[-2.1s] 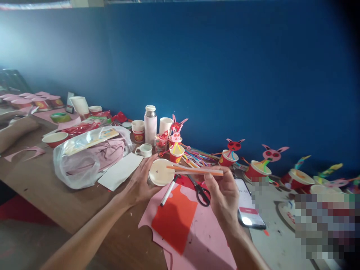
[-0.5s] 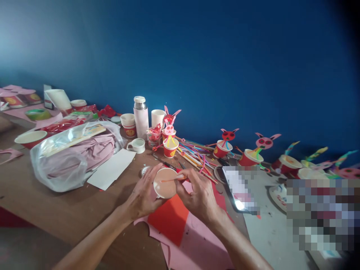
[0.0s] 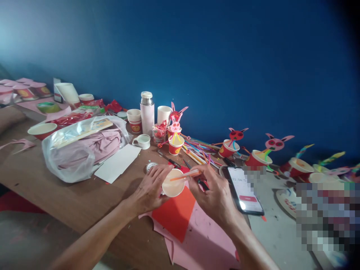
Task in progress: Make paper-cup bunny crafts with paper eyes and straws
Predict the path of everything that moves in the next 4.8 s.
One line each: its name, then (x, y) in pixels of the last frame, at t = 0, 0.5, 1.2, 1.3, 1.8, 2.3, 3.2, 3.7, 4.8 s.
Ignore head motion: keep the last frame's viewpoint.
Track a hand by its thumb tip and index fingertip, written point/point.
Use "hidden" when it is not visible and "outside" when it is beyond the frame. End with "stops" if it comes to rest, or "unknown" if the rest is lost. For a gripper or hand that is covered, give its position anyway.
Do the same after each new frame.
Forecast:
red paper cup with white inside and punched holes: (173, 184) (174, 185) (166, 174) (166, 173) (165, 173) (165, 173) (170, 178) stops
pair of orange and pink straws: (184, 176) (181, 179) (177, 176) (177, 175) (178, 174) (178, 174) (176, 178) (174, 179) (171, 173)
left hand: (170, 191)/(173, 167) (169, 190)/(175, 169) (169, 184)/(158, 155) (169, 184)/(158, 155) (171, 180)/(159, 155) (172, 179)/(157, 156) (173, 187)/(163, 160) (174, 190)/(166, 162) (157, 165)/(155, 167)
right hand: (192, 179)/(190, 175) (189, 179)/(187, 178) (184, 181)/(180, 179) (184, 181)/(181, 179) (185, 179)/(184, 179) (184, 180)/(184, 177) (180, 178)/(179, 177) (178, 178)/(176, 179) (178, 176)/(176, 173)

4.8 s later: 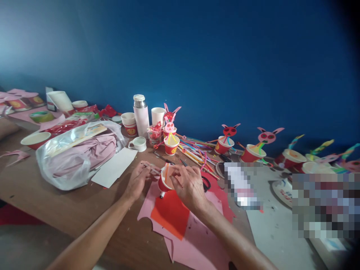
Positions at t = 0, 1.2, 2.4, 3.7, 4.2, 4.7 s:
red paper cup with white inside and punched holes: (166, 181) (164, 169) (165, 173) (174, 187) (173, 185) (170, 180)
pair of orange and pink straws: (166, 173) (162, 158) (173, 165) (178, 176) (175, 177) (179, 175)
left hand: (153, 166)/(151, 168) (144, 167)/(147, 159) (156, 186)/(155, 164) (167, 195)/(169, 176) (165, 194)/(165, 176) (163, 189)/(163, 174)
right hand: (173, 175)/(172, 173) (176, 176)/(172, 178) (182, 178)/(177, 173) (179, 175)/(176, 177) (175, 178)/(171, 178) (176, 180)/(174, 170)

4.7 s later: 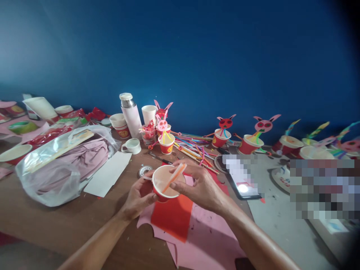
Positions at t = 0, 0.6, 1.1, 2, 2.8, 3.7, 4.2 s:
red paper cup with white inside and punched holes: (166, 184) (170, 188) (168, 187) (166, 180) (165, 182) (165, 176) (167, 168)
pair of orange and pink straws: (174, 178) (176, 179) (172, 172) (166, 165) (166, 172) (163, 166) (165, 158)
left hand: (160, 195)/(159, 178) (164, 199)/(166, 177) (155, 180)/(160, 174) (147, 177)/(153, 170) (166, 169)/(169, 166) (163, 168)/(165, 168) (165, 159)/(168, 160)
right hand: (171, 184)/(169, 173) (172, 182)/(168, 185) (172, 175)/(169, 173) (166, 194)/(169, 157) (167, 194)/(168, 158) (168, 185)/(173, 162) (178, 171)/(176, 174)

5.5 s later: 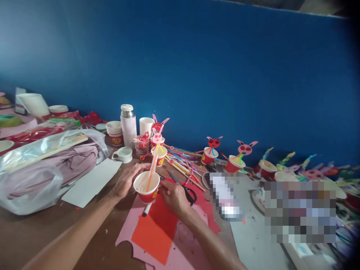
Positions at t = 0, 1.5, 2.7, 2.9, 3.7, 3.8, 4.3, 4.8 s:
red paper cup with white inside and punched holes: (147, 187) (146, 190) (141, 195) stops
pair of orange and pink straws: (152, 172) (149, 178) (143, 183) stops
left hand: (141, 164)/(151, 166) (129, 189)/(136, 184) (124, 183)/(132, 182) (125, 179)/(130, 179) (122, 176)/(126, 181) (121, 175)/(126, 179) (124, 184)/(130, 172) (147, 171)/(152, 167)
right hand: (163, 190)/(157, 192) (159, 197)/(155, 200) (155, 202)/(154, 193) (163, 194)/(161, 189) (159, 201)/(155, 202) (157, 203)/(153, 201) (160, 199)/(157, 195) (143, 214)/(160, 179)

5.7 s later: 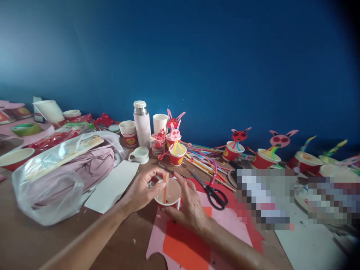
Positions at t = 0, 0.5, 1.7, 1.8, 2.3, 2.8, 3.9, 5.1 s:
pair of orange and pink straws: (166, 187) (169, 190) (168, 189) (168, 190) (174, 184) (173, 185) (168, 184) (170, 183)
left hand: (165, 183)/(166, 180) (167, 186)/(168, 186) (165, 186)/(167, 183) (165, 188)/(167, 181) (160, 183)/(165, 179) (159, 175)/(167, 176) (153, 205)/(161, 201) (156, 195)/(162, 172)
right hand: (164, 206)/(174, 174) (165, 206)/(175, 176) (165, 210)/(176, 177) (165, 209)/(176, 177) (165, 210)/(176, 178) (180, 190)/(179, 171) (176, 182)/(173, 185) (188, 170)/(184, 170)

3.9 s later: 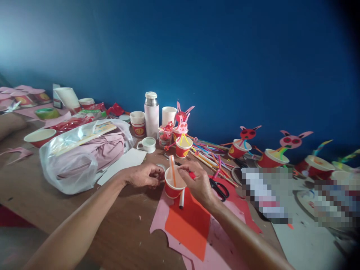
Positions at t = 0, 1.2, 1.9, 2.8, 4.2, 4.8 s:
red paper cup with white inside and punched holes: (175, 183) (174, 183) (163, 165) (150, 155) (167, 176) (166, 176)
pair of orange and pink straws: (173, 171) (176, 170) (164, 151) (150, 143) (169, 164) (167, 164)
left hand: (159, 187)/(166, 185) (162, 179)/(169, 160) (163, 172)/(160, 145) (155, 158)/(149, 139) (169, 187)/(170, 151) (167, 189)/(170, 153)
right hand: (181, 170)/(178, 172) (194, 159)/(190, 159) (198, 155)/(194, 154) (190, 164)/(186, 165) (179, 181)/(178, 185) (181, 181)/(177, 184)

